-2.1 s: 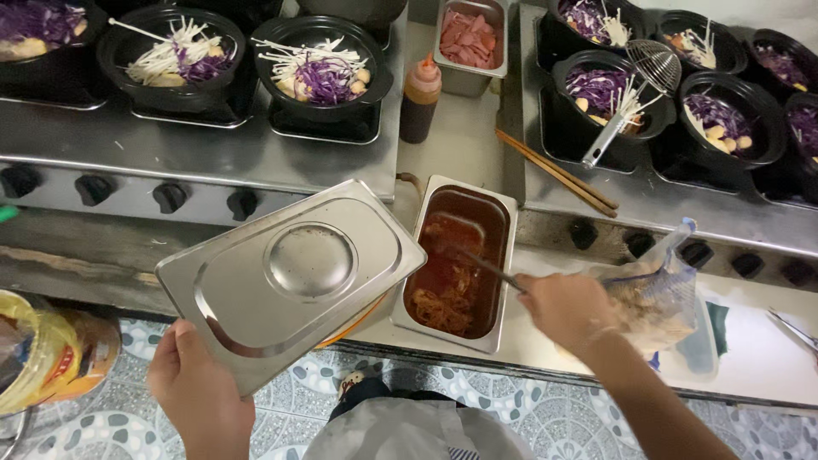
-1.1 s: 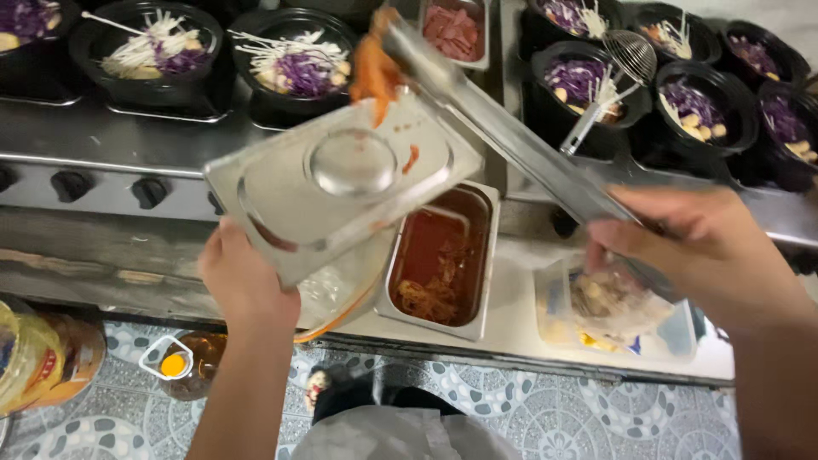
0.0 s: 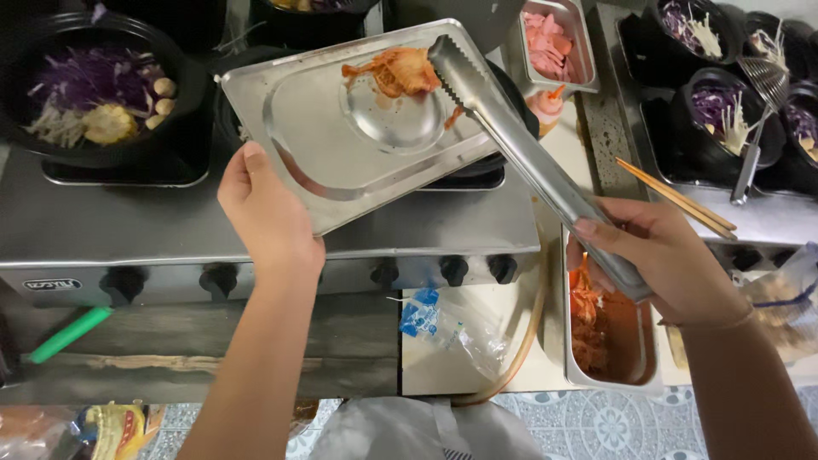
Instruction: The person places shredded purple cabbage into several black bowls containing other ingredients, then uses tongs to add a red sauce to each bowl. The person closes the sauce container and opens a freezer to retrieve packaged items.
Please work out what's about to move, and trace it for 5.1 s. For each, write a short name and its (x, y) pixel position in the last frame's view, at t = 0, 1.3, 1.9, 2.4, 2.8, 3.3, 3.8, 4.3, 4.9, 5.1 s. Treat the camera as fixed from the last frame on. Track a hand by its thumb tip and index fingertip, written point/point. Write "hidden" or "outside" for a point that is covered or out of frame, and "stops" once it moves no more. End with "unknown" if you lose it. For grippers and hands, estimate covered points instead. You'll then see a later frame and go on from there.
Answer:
stainless steel pan lid: (358, 121) (287, 159) (519, 199) (531, 247) (436, 272) (442, 275) (464, 269) (489, 267) (343, 188) (207, 198)
metal tongs: (534, 166) (561, 144) (660, 266) (762, 309) (688, 334) (624, 337) (659, 341) (715, 336) (530, 165) (430, 108)
clump of red kimchi: (403, 72) (421, 109) stops
clump of red kimchi: hidden hidden hidden hidden hidden hidden (601, 283) (647, 250) (382, 75) (289, 27)
left hand: (249, 147)/(281, 145) (160, 228)/(184, 214) (409, 194)/(428, 196) (424, 257)/(436, 256) (343, 324)/(356, 313) (343, 319)/(363, 309) (368, 303)/(389, 302) (403, 288)/(420, 287) (227, 254)/(255, 242) (79, 286)/(116, 268)
right hand: (586, 225)/(561, 223) (584, 186)/(578, 188) (694, 365)/(688, 344) (804, 415)/(782, 386) (724, 399)/(721, 407) (648, 378)/(650, 369) (689, 400)/(686, 407) (751, 401)/(746, 416) (583, 232)/(564, 225) (474, 161)/(463, 156)

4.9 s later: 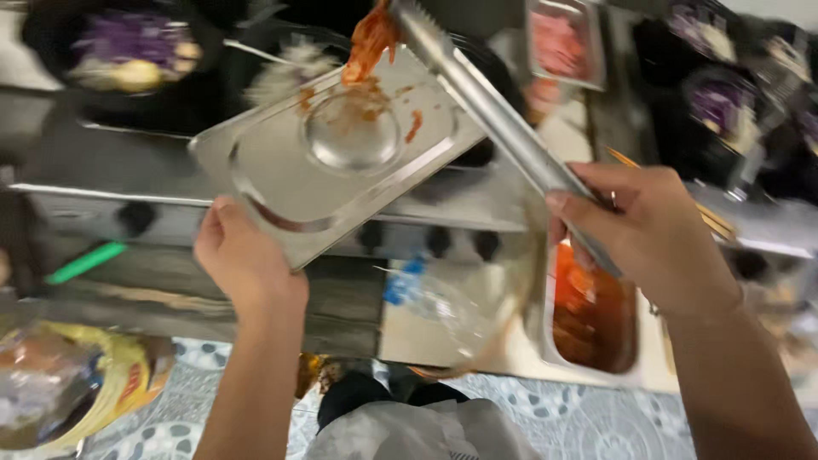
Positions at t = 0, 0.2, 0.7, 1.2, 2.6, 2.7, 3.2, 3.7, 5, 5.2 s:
stainless steel pan lid: (335, 153) (212, 153) (172, 140) (349, 139) (445, 238) (445, 238) (438, 235) (439, 238) (319, 148) (142, 142)
metal tongs: (505, 134) (416, 77) (390, 86) (511, 159) (602, 307) (604, 305) (608, 321) (644, 322) (511, 140) (335, 57)
clump of red kimchi: (371, 41) outside (326, 83) stops
clump of red kimchi: hidden hidden hidden hidden hidden hidden hidden (606, 263) (363, 33) (326, 40)
left hand: (220, 199)/(247, 193) (91, 214)/(125, 204) (45, 195)/(81, 185) (231, 160)/(264, 163) (371, 257)/(392, 266) (369, 256)/(391, 262) (352, 264)/(372, 258) (352, 266)/(373, 263) (228, 219)/(248, 205) (47, 241)/(82, 232)
right hand: (552, 201)/(538, 197) (454, 129)/(447, 127) (413, 140)/(420, 129) (542, 251)/(554, 217) (639, 358)/(641, 358) (640, 355)/(639, 353) (634, 372)/(637, 364) (669, 375)/(668, 371) (571, 204)/(563, 218) (370, 84)/(366, 96)

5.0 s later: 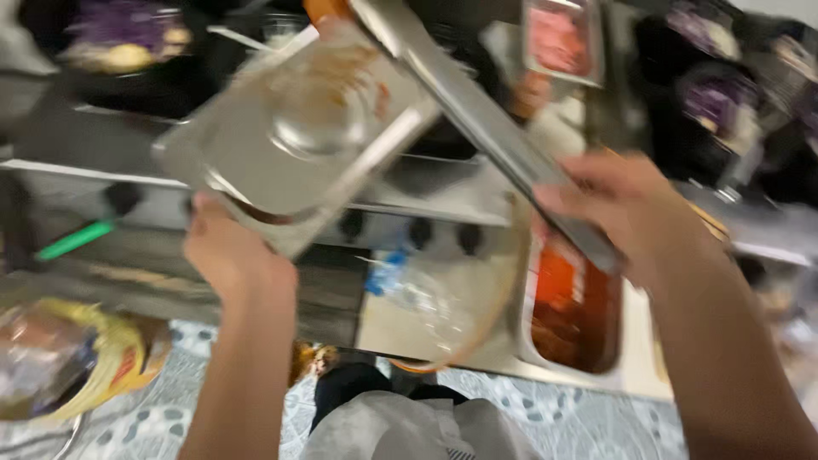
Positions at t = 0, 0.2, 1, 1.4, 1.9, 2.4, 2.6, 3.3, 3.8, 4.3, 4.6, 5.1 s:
stainless steel pan lid: (300, 134) (127, 122) (84, 118) (412, 179) (457, 256) (412, 247) (409, 245) (420, 247) (424, 254) (431, 254) (439, 240) (297, 105)
metal tongs: (486, 128) (309, 38) (289, 1) (738, 311) (610, 354) (629, 362) (608, 358) (628, 348) (586, 340) (604, 340) (661, 352) (446, 117)
clump of red kimchi: (327, 10) (294, 18) (206, 40) (178, 47) stops
left hand: (205, 201)/(227, 188) (28, 215)/(64, 208) outside/(1, 195) (287, 210)/(318, 201) (353, 288)/(377, 283) (309, 298)/(332, 286) (304, 298)/(329, 286) (318, 294)/(343, 287) (322, 300)/(348, 295) (331, 297)/(354, 287) (346, 266)/(370, 260) (196, 149)/(231, 139)
right hand: (545, 196)/(538, 210) (343, 67)/(342, 80) (317, 38)/(323, 32) (742, 359)/(740, 350) (647, 406)/(653, 408) (662, 403)/(656, 379) (654, 404)/(645, 381) (664, 393)/(655, 372) (611, 393)/(617, 365) (635, 397)/(634, 384) (689, 423)/(699, 405) (491, 203)/(505, 155)

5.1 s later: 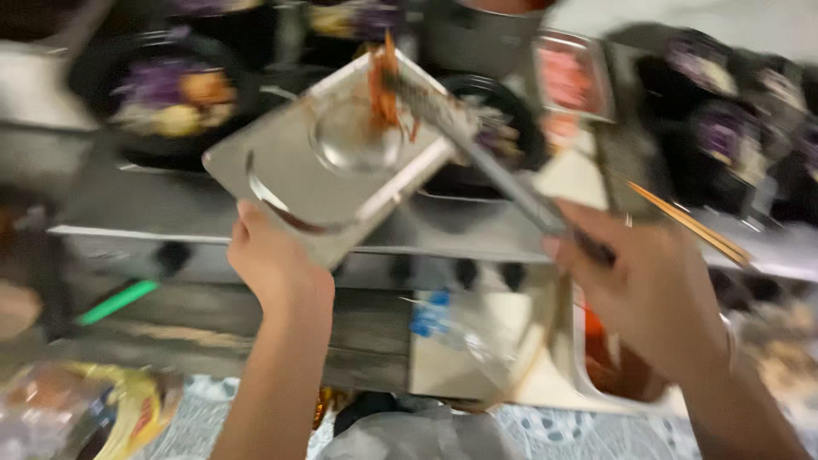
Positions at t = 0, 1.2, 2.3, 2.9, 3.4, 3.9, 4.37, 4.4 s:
stainless steel pan lid: (339, 153) (264, 71) (522, 254) (515, 255) stops
metal tongs: (498, 166) (514, 41) (673, 404) (652, 414) (672, 350) (655, 374) (656, 401) (657, 396)
left hand: (243, 202)/(274, 189) (157, 114)/(202, 116) (430, 268)/(452, 270) (425, 272)/(447, 270) stops
right hand: (550, 247)/(557, 200) (546, 114)/(546, 100) (708, 456)/(709, 440) outside/(694, 441) (717, 411)/(715, 393) (698, 428)/(696, 403) (718, 449)/(700, 429) (722, 445)/(704, 424)

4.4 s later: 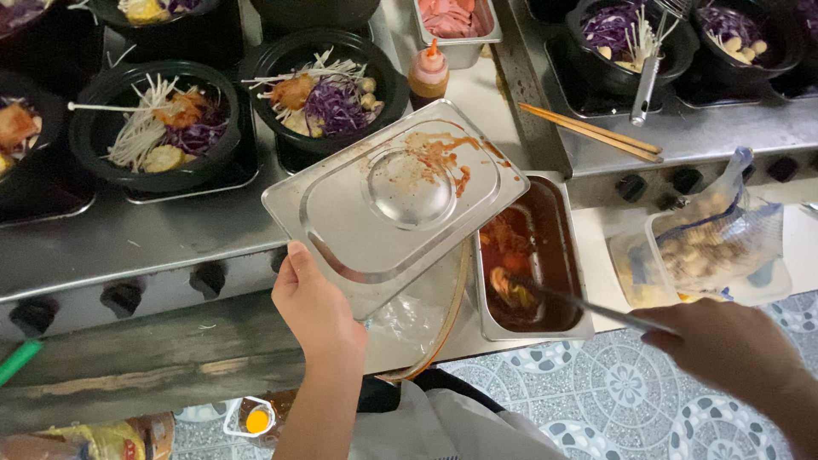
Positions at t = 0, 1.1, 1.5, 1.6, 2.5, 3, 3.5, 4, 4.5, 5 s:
stainless steel pan lid: (394, 204) (383, 209) (383, 208) (382, 209) (386, 212) (382, 215) (387, 219) (382, 227) (202, 78) (19, 42)
metal tongs: (591, 307) (601, 327) (614, 292) (609, 275) (614, 316) (586, 323) (634, 322) (665, 287) outside outside
left hand: (292, 247)/(323, 238) (286, 254)/(316, 245) (284, 252)/(315, 240) (283, 252)/(315, 240) (287, 254)/(320, 244) (285, 257)/(318, 249) (290, 258)/(323, 251) (293, 257)/(327, 255) (96, 150)/(149, 140) outside
right hand: (653, 338)/(638, 322) (635, 354)/(627, 326) (657, 322)/(649, 301) (662, 314)/(656, 289) (669, 351)/(662, 325) (630, 349)/(627, 340) (692, 362)/(683, 346) (726, 337)/(718, 330) (487, 41)/(470, 14) outside

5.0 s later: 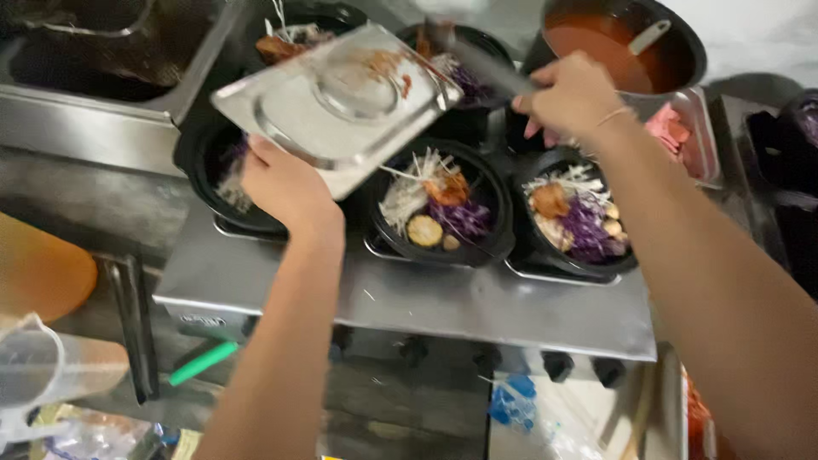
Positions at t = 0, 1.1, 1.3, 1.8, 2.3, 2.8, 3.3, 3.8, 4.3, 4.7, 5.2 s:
stainless steel pan lid: (339, 105) (555, 299) (593, 338) (573, 343) (572, 328) (592, 336) (617, 322) (646, 306) (634, 306) (617, 335) (811, 426)
metal tongs: (486, 70) outside outside outside outside outside hidden hidden hidden outside outside
left hand: (254, 134)/(281, 134) (449, 314)/(472, 315) (495, 367)/(515, 364) (477, 392)/(502, 390) (475, 362)/(498, 369) (496, 338)/(510, 351) (531, 334)/(543, 338) (580, 338)/(588, 336) (559, 350)/(569, 339) (567, 374)/(561, 386) (806, 456)/(762, 445)
right hand: (518, 100)/(520, 91) outside outside outside outside outside outside outside outside outside outside

